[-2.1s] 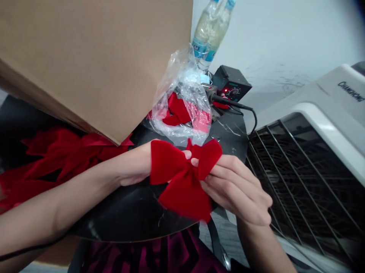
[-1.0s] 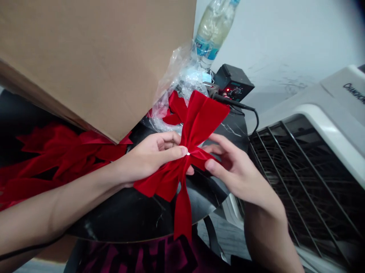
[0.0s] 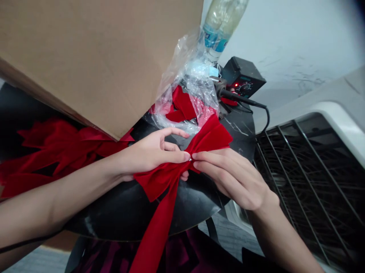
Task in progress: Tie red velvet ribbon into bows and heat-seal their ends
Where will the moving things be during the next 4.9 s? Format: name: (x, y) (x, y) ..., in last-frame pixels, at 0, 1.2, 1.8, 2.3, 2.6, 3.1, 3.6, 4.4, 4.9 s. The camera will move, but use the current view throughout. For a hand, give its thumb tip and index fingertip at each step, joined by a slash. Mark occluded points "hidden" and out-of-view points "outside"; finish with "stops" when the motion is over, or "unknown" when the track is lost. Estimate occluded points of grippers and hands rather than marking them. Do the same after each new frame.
red velvet bow: (188, 159) (187, 168) (190, 152) (185, 142) (180, 137) (182, 138) (180, 140) (175, 148) (175, 148)
black soldering iron: (235, 97) (235, 97) (235, 97) (235, 97) (235, 97) (235, 97) (247, 94) (215, 166) (210, 166)
left hand: (195, 155)/(189, 139) (195, 167)/(194, 143) (191, 149)/(192, 149) (183, 140)/(191, 137) (181, 137)/(183, 130) (181, 138)/(183, 134) (178, 145)/(180, 139) (176, 148)/(183, 146) (175, 149)/(183, 146)
right hand: (207, 173)/(193, 167) (189, 165)/(185, 165) (202, 162)/(197, 156) (178, 156)/(181, 156) (182, 152)/(180, 156) (231, 113)/(232, 115) (243, 91)/(245, 91) (208, 163)/(211, 164) (201, 165)/(205, 162)

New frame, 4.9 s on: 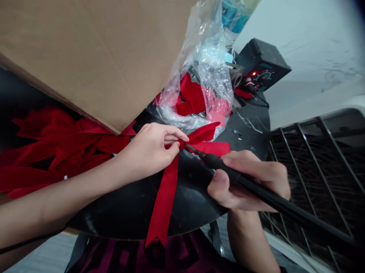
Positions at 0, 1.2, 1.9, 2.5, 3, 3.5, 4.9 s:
red velvet bow: (182, 144) (181, 144) (180, 144) (180, 143) (180, 144) (180, 143) (10, 231)
black soldering iron: (233, 174) (238, 188) (221, 181) (220, 181) (216, 183) (322, 120) (256, 87)
left hand: (182, 146)/(191, 142) (180, 145)/(189, 141) (178, 144)/(189, 141) (178, 143)/(188, 141) (178, 144)/(189, 142) (177, 144)/(190, 141) outside
right hand: (213, 167)/(220, 164) (211, 175)/(216, 172) (209, 168)/(209, 171) (199, 170)/(202, 172) (194, 170)/(198, 178) (324, 121)/(301, 125) (60, 187)/(63, 175)

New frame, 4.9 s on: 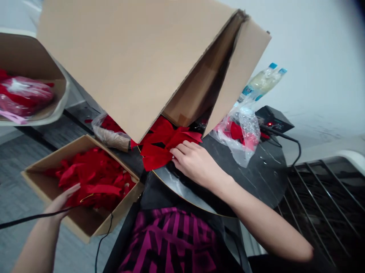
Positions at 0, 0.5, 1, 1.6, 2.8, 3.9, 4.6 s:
red velvet bow: (178, 141) hidden hidden (232, 157) (236, 155) (239, 152) (239, 152)
red velvet bow: (157, 155) (157, 155) (185, 140) (181, 139) stops
short red velvet ribbon strip: hidden hidden hidden hidden (258, 130) (249, 143) (247, 144)
left hand: (91, 182)/(89, 186) (107, 162)/(105, 164) (187, 161)/(193, 153) (236, 156)/(232, 157) (243, 147)/(237, 147) (248, 146)/(249, 138) (248, 144)/(248, 138)

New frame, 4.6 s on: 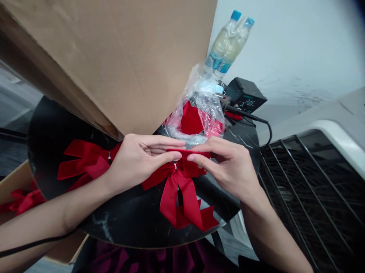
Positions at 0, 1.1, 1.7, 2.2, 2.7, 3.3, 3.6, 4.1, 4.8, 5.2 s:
red velvet bow: (175, 168) (189, 169) (185, 167) (188, 167) (190, 164) (190, 164) (190, 164) (188, 160) stops
short red velvet ribbon strip: (185, 154) (190, 171) (195, 165) (183, 160) (186, 160) (190, 163) (190, 162) (188, 158) stops
left hand: (185, 155)/(185, 144) (188, 181)/(181, 155) (187, 165)/(180, 153) (188, 175)/(185, 157) (187, 167)/(183, 157) (189, 165)/(178, 162) (188, 161)/(178, 159) (185, 158)/(179, 154) (185, 156)/(182, 149) (186, 157)/(184, 149)
right hand: (188, 158)/(188, 155) (201, 177)/(200, 177) (205, 168)/(204, 169) (190, 166)/(189, 167) (193, 164)/(192, 164) (194, 169)/(198, 170) (194, 169)/(196, 170) (192, 164)/(195, 169) (188, 161)/(193, 165) (190, 162)/(194, 163)

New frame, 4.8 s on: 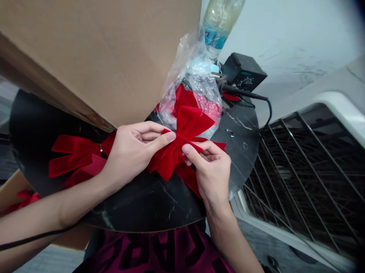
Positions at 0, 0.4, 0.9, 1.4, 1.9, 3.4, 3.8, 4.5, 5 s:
red velvet bow: (181, 142) (181, 142) (182, 142) (182, 142) (182, 140) (183, 154) (181, 151) (175, 139) (178, 147)
left hand: (178, 139)/(174, 133) (179, 141)/(177, 133) (178, 138)/(172, 135) (179, 137)/(173, 136) (179, 137)/(174, 131) (183, 142)/(181, 164) (184, 154)/(184, 151) (174, 135)/(170, 139) (179, 147)/(174, 153)
right hand: (182, 145)/(188, 149) (185, 146)/(189, 147) (186, 148)/(191, 150) (187, 145)/(191, 150) (186, 145)/(190, 150) (196, 163)/(190, 167) (195, 180)/(192, 171) (216, 209)/(209, 193) (216, 126)/(215, 124)

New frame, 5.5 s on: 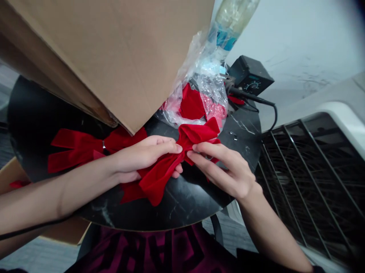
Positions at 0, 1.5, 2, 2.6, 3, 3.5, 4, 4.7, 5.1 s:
red velvet bow: (185, 149) (180, 155) (188, 154) (182, 157) (183, 151) (183, 145) (180, 140) (187, 146) (186, 150)
left hand: (187, 153)/(182, 157) (178, 164)/(181, 151) (185, 165)/(191, 142) (183, 164)/(186, 150) (181, 159)/(182, 148) (183, 152)/(174, 144) (185, 146)/(171, 140) (186, 151)/(182, 144) (187, 161)/(185, 148)
right hand: (199, 161)/(188, 155) (184, 155)/(181, 150) (191, 155)/(187, 152) (185, 158)/(182, 156) (198, 161)/(197, 153) (199, 155)/(191, 149) (184, 154)/(181, 152) (207, 155)/(207, 164) (194, 161)/(188, 151)

